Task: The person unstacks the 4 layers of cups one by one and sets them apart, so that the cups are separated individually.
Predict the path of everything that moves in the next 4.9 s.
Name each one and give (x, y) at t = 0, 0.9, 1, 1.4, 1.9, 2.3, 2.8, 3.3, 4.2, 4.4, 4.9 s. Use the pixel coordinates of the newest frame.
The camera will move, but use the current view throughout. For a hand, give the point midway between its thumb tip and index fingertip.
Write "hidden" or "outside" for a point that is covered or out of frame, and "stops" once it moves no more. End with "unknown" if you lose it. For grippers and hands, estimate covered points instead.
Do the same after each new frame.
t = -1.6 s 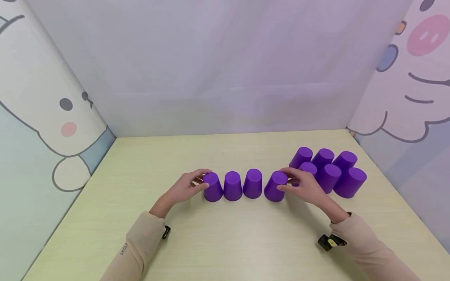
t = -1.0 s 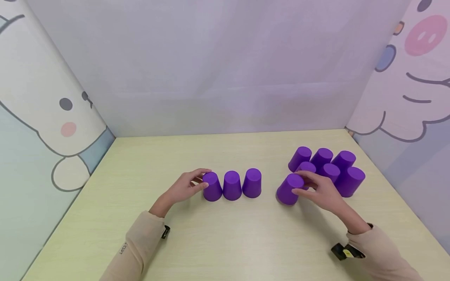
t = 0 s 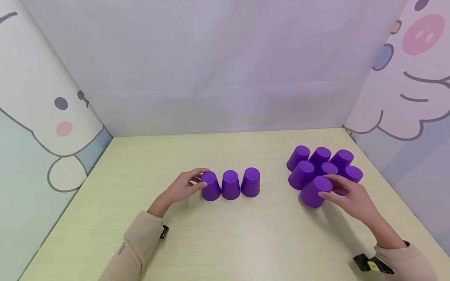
purple plastic cup: (316, 192) (347, 197) stops
right hand: (326, 188) (360, 191) (359, 192) (360, 191) (351, 178) (335, 174) (310, 168) (289, 166) (261, 172) (256, 175) (250, 178)

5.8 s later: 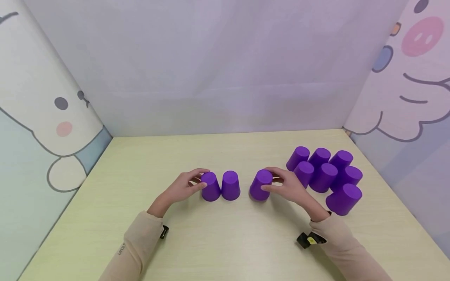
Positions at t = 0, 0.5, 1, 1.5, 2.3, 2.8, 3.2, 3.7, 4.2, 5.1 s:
purple plastic cup: (261, 185) (274, 187) (291, 190) (306, 192) (314, 193) (320, 193) stops
right hand: (263, 180) (278, 183) (297, 185) (313, 189) (320, 190) (324, 184) (318, 179) (296, 175) (269, 174) (233, 180)

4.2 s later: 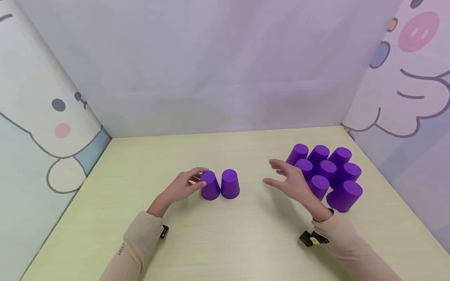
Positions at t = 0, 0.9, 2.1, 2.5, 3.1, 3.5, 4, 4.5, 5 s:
purple plastic cup: (230, 183) (230, 183) (247, 183) (263, 183) (281, 185) stops
purple plastic cup: (210, 185) (210, 185) (210, 185) (210, 185) (210, 185) (211, 185) (215, 183) (241, 173) (257, 167)
right hand: (268, 172) (232, 178) (246, 177) (263, 178) (282, 179) (286, 177) stops

